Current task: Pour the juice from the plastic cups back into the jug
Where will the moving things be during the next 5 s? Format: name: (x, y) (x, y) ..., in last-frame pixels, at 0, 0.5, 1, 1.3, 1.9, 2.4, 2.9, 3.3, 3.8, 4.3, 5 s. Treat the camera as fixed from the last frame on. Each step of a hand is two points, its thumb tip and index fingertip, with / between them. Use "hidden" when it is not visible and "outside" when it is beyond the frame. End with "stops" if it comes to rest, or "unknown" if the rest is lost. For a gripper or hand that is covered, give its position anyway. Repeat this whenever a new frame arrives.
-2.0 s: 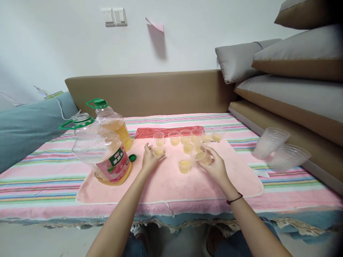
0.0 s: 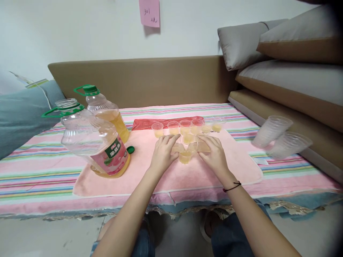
clear plastic cup: (199, 146) (198, 147) (198, 147) (198, 147) (206, 137) (219, 136) (224, 133) (225, 133) (220, 136) (209, 129) (191, 125)
clear plastic cup: (175, 147) (175, 147) (175, 146) (175, 146) (171, 142) (176, 127) (185, 124) (186, 124) (166, 130) (161, 145) (160, 143)
left hand: (174, 152)/(179, 136) (174, 151)/(181, 136) (174, 150)/(182, 136) (175, 150)/(182, 136) (177, 145)/(169, 131) (180, 130)/(182, 118) (184, 124)/(195, 122) (185, 124)/(197, 120) (175, 129)/(164, 124) (169, 144)/(154, 135) (167, 142)/(153, 134)
right hand: (202, 151)/(197, 137) (203, 151)/(196, 137) (204, 151)/(194, 137) (203, 151)/(193, 137) (202, 143)/(209, 132) (211, 136)/(219, 129) (218, 135)/(225, 126) (219, 135)/(226, 127) (213, 138)/(220, 130) (202, 133)/(209, 122) (197, 125)/(186, 125)

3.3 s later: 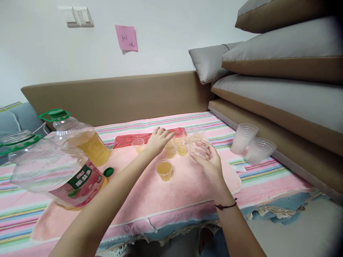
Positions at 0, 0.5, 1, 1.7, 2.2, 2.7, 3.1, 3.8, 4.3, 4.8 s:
clear plastic cup: (198, 148) (195, 152) (187, 144) (170, 141) (181, 150) (159, 167) (148, 177) (171, 188) (270, 144) (268, 134)
clear plastic cup: (165, 140) (144, 150) (136, 168) (134, 166) (142, 172) (150, 177) (149, 182) (169, 188) (262, 146) (265, 139)
left hand: (164, 141)/(175, 136) (152, 148)/(142, 143) (143, 167)/(130, 157) (141, 164)/(129, 156) (150, 173)/(143, 160) (159, 186)/(153, 168) (158, 191)/(153, 171) (179, 202)/(171, 168) (178, 178)/(163, 153) (155, 164)/(142, 147)
right hand: (191, 152)/(200, 142) (187, 155)/(196, 145) (180, 149)/(186, 137) (176, 141)/(165, 141) (174, 151)/(181, 141) (152, 177)/(159, 159) (148, 183)/(158, 154) (176, 200)/(180, 162) (282, 143)/(290, 125) (270, 131)/(270, 112)

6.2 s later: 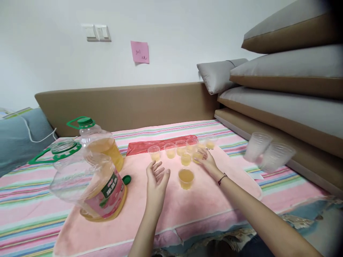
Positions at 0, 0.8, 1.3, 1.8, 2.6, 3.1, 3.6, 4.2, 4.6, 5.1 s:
clear plastic cup: hidden (199, 149) (195, 146) (193, 146) (192, 147) (192, 147) (231, 155) (253, 159) (253, 162) (248, 161)
left hand: (167, 169)/(156, 162) (168, 169)/(156, 163) (168, 170)/(156, 164) (168, 170)/(156, 164) (167, 171)/(156, 164) (167, 171)/(155, 164) (167, 170)/(154, 164) (171, 170)/(156, 163) (171, 171)/(158, 164) (168, 180)/(156, 171)

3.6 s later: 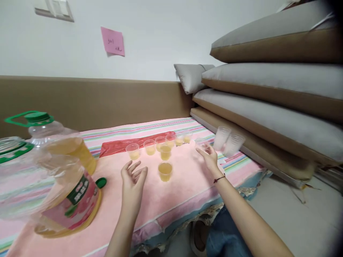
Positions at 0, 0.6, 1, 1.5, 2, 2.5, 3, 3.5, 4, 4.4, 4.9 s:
clear plastic cup: (165, 152) (165, 152) (165, 152) (165, 152) (166, 155) (167, 153) (141, 137) (72, 145) (48, 152) (49, 152) (53, 147)
clear plastic cup: (203, 148) (219, 150) (219, 152) (215, 152) (215, 152) (215, 152) hidden hidden hidden hidden hidden
left hand: (146, 166)/(132, 162) (150, 166)/(135, 161) (151, 167)/(136, 162) (148, 175)/(135, 170) (140, 175)/(130, 171) (131, 181)/(124, 173) (94, 203)/(83, 199) (70, 207)/outside (73, 210)/outside (75, 208)/outside (75, 208)/outside
right hand: (197, 147)/(203, 144) (215, 149)/(221, 149) (215, 151)/(225, 151) (167, 159)/(170, 150) (161, 157)/(164, 147) (162, 154)/(166, 144) (130, 140)/(136, 128) (44, 150)/(57, 132) (6, 163)/(26, 139) (1, 165)/(29, 139) (11, 163)/(30, 137)

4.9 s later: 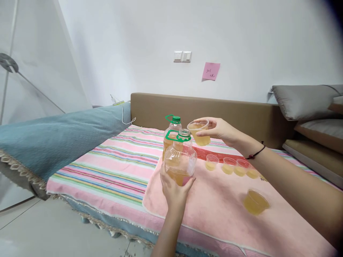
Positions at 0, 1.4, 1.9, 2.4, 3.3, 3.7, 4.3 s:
clear plastic cup: (200, 132) (201, 125) (200, 123) (198, 121) (196, 118) (193, 118) (183, 124)
right hand: (195, 134)/(193, 124) (195, 132)/(191, 120) (194, 132)/(191, 118) (194, 131)/(189, 116) (192, 130)/(186, 112) (191, 132)/(182, 115) (181, 128)/(171, 125)

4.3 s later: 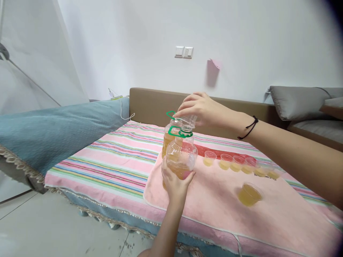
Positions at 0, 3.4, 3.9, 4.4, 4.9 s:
clear plastic cup: (249, 195) (249, 195) (249, 188) (251, 189) (244, 170)
clear plastic cup: (186, 119) outside stops
right hand: (184, 124)/(175, 121) (315, 196)/(318, 189) (253, 194)/(253, 178) (250, 190)/(251, 179) (243, 171)/(242, 159)

